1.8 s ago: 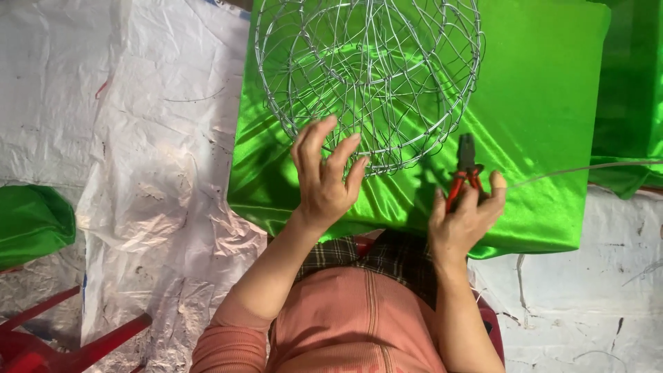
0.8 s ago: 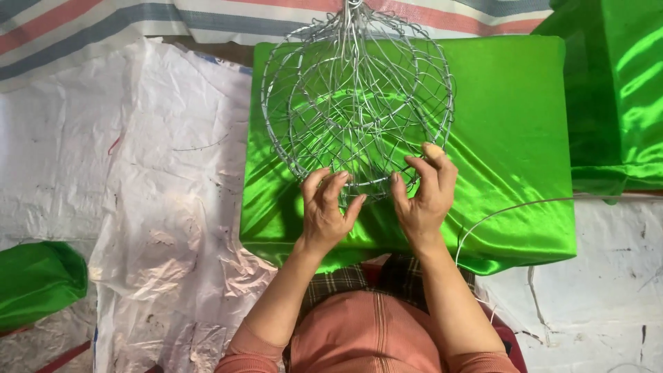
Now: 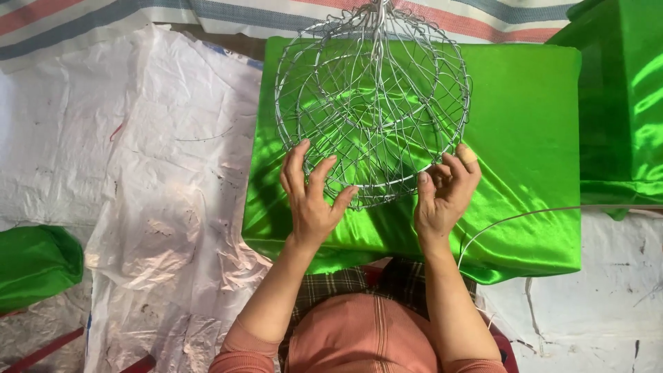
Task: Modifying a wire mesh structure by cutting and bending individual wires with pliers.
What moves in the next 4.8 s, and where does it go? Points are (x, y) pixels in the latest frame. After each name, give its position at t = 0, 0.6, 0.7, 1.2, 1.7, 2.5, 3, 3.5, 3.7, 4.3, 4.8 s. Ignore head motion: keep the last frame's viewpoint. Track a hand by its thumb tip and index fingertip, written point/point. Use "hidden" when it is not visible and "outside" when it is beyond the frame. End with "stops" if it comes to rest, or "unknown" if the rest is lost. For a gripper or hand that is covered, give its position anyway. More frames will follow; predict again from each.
left hand: (358, 185)/(336, 157) (348, 180)/(331, 157) (350, 178)/(333, 157) (368, 182)/(340, 164) (360, 184)/(335, 154) (329, 191)/(302, 170) (327, 185)/(319, 175) (343, 190)/(340, 176) (366, 182)/(359, 174) (363, 180)/(347, 157) (364, 179)/(363, 152)
right hand: (425, 170)/(444, 154) (409, 161)/(425, 148) (410, 159)/(422, 152) (417, 154)/(424, 148) (414, 173)/(445, 150) (396, 159)/(402, 151) (425, 143)/(427, 139) (409, 187)/(411, 178) (387, 185)/(380, 181) (369, 178)/(374, 168) (372, 169)/(372, 167)

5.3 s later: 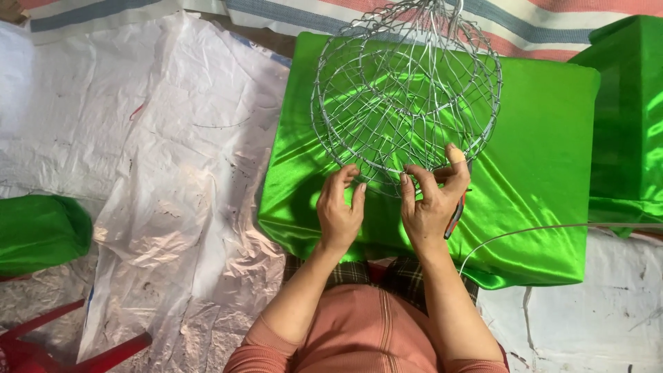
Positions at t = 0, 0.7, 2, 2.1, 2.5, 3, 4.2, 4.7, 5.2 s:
silver wire mesh cage: (406, 96) (414, 97) (413, 95) (414, 95) (418, 92) (414, 105) (421, 115) stops
left hand: (361, 182)/(354, 164) (354, 188)/(367, 172) (372, 175)/(373, 168) (365, 174)/(366, 164) (407, 149)/(389, 98) (402, 106)/(409, 94) (425, 138)/(416, 139) (433, 138)/(417, 145) (418, 140)/(426, 128)
right hand: (403, 169)/(406, 165) (411, 168)/(413, 161) (418, 188)/(418, 180) (420, 187)/(420, 179) (424, 187)/(427, 178) (441, 143)/(441, 132) (425, 115)/(433, 100) (422, 105)/(435, 110) (473, 197)/(480, 198)

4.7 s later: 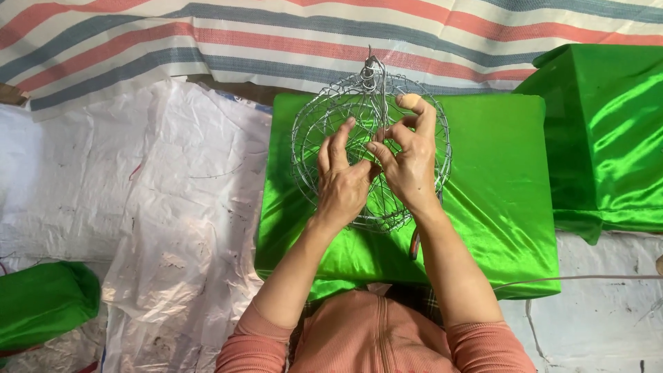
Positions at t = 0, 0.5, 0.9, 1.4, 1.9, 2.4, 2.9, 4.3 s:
red-handled pliers: (418, 234) (418, 234) (436, 214) (450, 230) (421, 205) (407, 190) (407, 189) (420, 181)
left hand: (383, 164)/(373, 172) (372, 167)/(376, 156) (366, 166)/(380, 156) (368, 168)/(378, 158) (371, 168)/(378, 153) (370, 171)/(383, 146) (372, 172)/(386, 150) (379, 168)/(376, 165)
right hand: (365, 139)/(376, 142) (429, 211)/(434, 211) (414, 232)/(429, 235) (446, 247)/(442, 244) (408, 244)/(413, 232) (420, 226)/(418, 206) (427, 222)/(420, 206) (433, 219)/(425, 198)

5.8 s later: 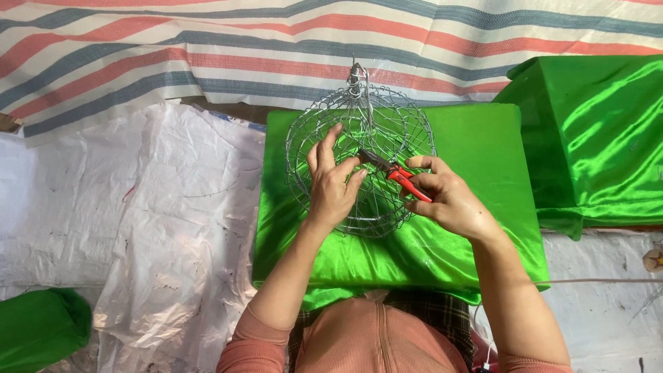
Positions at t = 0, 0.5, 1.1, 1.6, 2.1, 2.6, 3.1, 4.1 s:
silver wire mesh cage: (360, 157) (361, 157) (360, 157) (362, 156) (361, 158) (356, 173) stops
red-handled pliers: (397, 174) (397, 181) (389, 190) (393, 186) (406, 179) (398, 183) (390, 171) (392, 185)
left hand: (365, 165)/(363, 167) (368, 169)/(366, 173) (368, 169)/(367, 172) (366, 168)/(367, 169) (367, 175)/(366, 171) (357, 186)/(354, 184) (362, 182)/(359, 185) (366, 178)/(362, 182)
right hand: (409, 208)/(402, 195) (404, 215)/(403, 197) (400, 222)/(409, 212) (411, 210)/(417, 204) (404, 216)/(412, 203) (395, 221)/(401, 208) (390, 208)/(396, 195) (395, 223)/(397, 206)

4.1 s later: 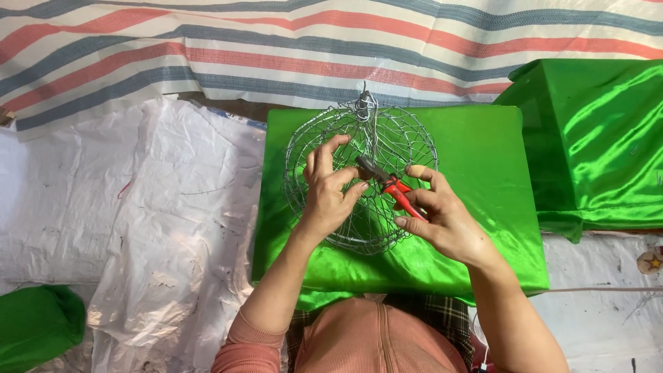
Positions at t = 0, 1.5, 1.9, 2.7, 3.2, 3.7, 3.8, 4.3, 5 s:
silver wire mesh cage: (362, 175) (360, 175) (359, 175) (359, 175) (363, 175) (357, 173) (356, 174) (372, 152) (371, 174)
red-handled pliers: (393, 186) (405, 189) (402, 204) (396, 207) (390, 207) (418, 207) (428, 208) (440, 212) (439, 210)
left hand: (367, 180)/(363, 183) (360, 181)/(355, 159) (359, 181)/(359, 161) (358, 182)/(360, 162) (361, 164)/(357, 167) (357, 107)/(348, 82) (355, 106)/(343, 72) (373, 98)/(377, 78) (373, 127)/(365, 74)
right hand: (395, 225)/(397, 208) (406, 225)/(407, 206) (401, 238)/(404, 218) (392, 240)/(394, 219) (388, 241)/(391, 217) (410, 241)/(414, 222) (416, 242)/(420, 222) (429, 251)/(432, 231) (426, 249)/(429, 230)

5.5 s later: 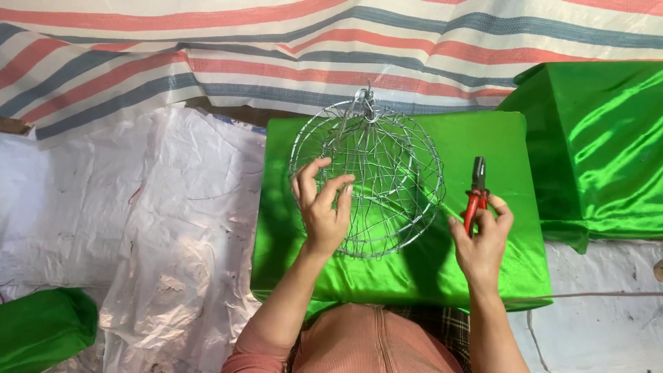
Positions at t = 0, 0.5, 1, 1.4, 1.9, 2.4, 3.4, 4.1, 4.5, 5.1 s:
red-handled pliers: (478, 197) (450, 206) (449, 212) stops
left hand: (348, 182)/(353, 180) (362, 198)/(359, 164) (369, 202)/(359, 164) (342, 174)/(345, 160) (370, 127)/(358, 99) (374, 124)/(361, 109) (365, 119)/(362, 99) (374, 127)/(362, 114) (376, 129)/(370, 109) (386, 131)/(375, 115)
right hand: (450, 217)/(465, 215) (437, 216)/(454, 205) (374, 154)/(376, 147) (363, 152)/(363, 154) (361, 150)/(366, 155) (362, 149)/(367, 158) (375, 151)/(376, 145) (383, 172)/(382, 169) (354, 211)/(367, 168) (375, 189)/(368, 151)

